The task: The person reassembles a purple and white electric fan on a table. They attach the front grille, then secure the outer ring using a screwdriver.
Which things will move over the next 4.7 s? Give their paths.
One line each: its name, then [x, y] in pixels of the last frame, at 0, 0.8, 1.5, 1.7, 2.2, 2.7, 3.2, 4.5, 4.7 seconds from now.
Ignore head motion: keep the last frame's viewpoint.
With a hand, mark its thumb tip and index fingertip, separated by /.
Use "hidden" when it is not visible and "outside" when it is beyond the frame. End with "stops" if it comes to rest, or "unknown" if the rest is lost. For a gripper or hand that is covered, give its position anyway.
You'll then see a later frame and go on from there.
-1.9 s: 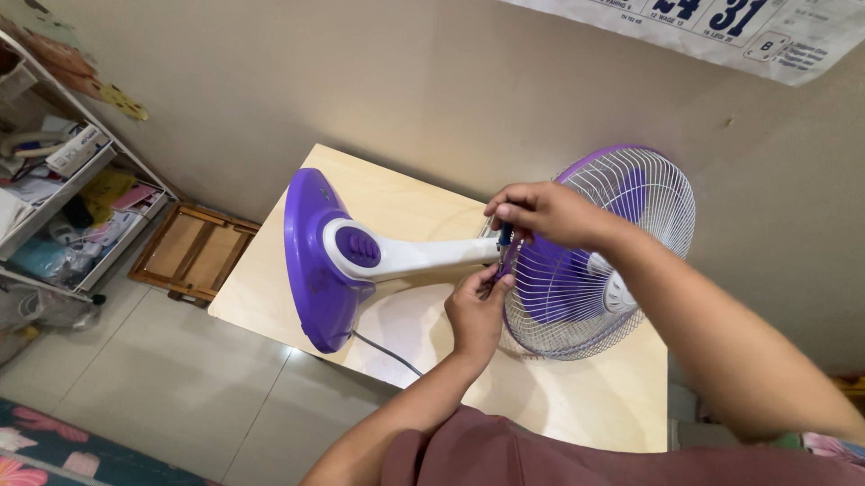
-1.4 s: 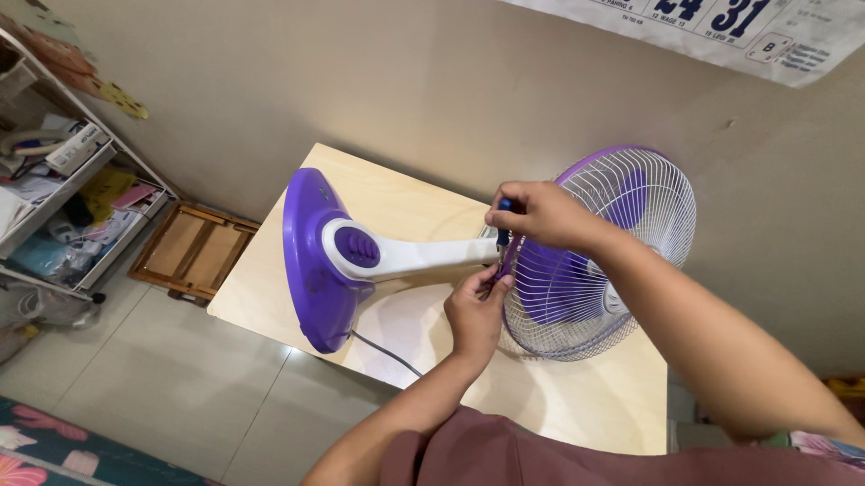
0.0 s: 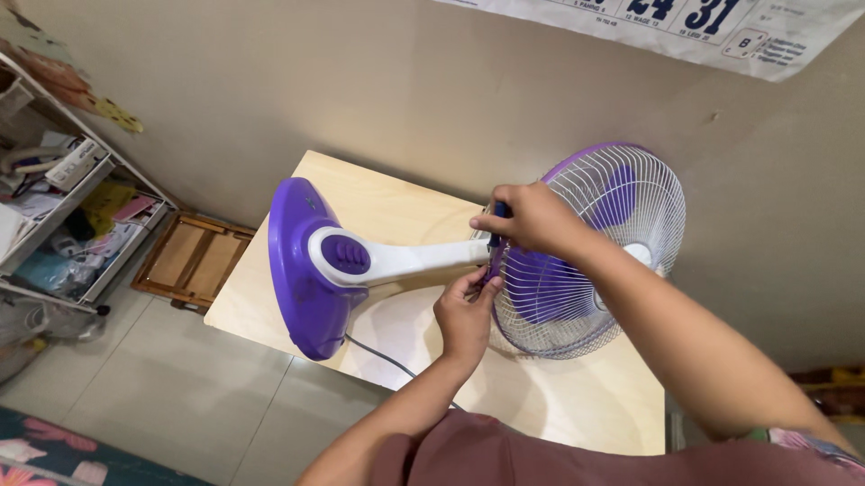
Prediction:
right hand: [478, 222]/[497, 223] [482, 219]/[484, 217] [486, 210]/[485, 214] [474, 214]/[487, 211] [493, 206]/[474, 208] [478, 212]/[477, 213] [471, 205]/[461, 207] [485, 204]/[475, 207] [479, 212]/[496, 218]

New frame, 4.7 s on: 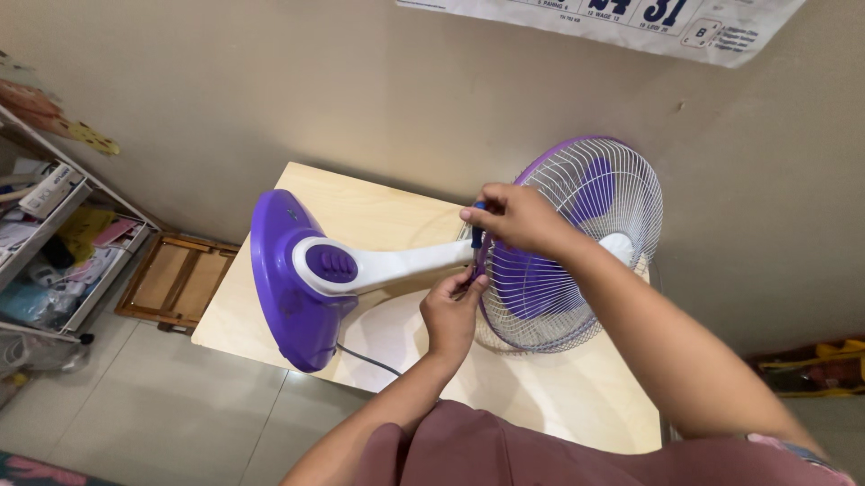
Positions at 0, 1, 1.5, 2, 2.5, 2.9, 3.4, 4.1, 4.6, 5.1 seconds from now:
left hand: [484, 277]/[474, 268] [484, 280]/[474, 270] [483, 278]/[477, 269] [478, 275]/[477, 264] [480, 278]/[479, 267] [487, 280]/[477, 277] [491, 296]/[459, 274] [490, 293]/[482, 283] stops
right hand: [466, 214]/[483, 220] [454, 223]/[463, 219] [473, 219]/[462, 206] [461, 217]/[466, 213] [472, 206]/[470, 207] [463, 217]/[464, 215] [474, 221]/[469, 216] [483, 213]/[463, 204] [474, 225]/[473, 220] [462, 218]/[480, 224]

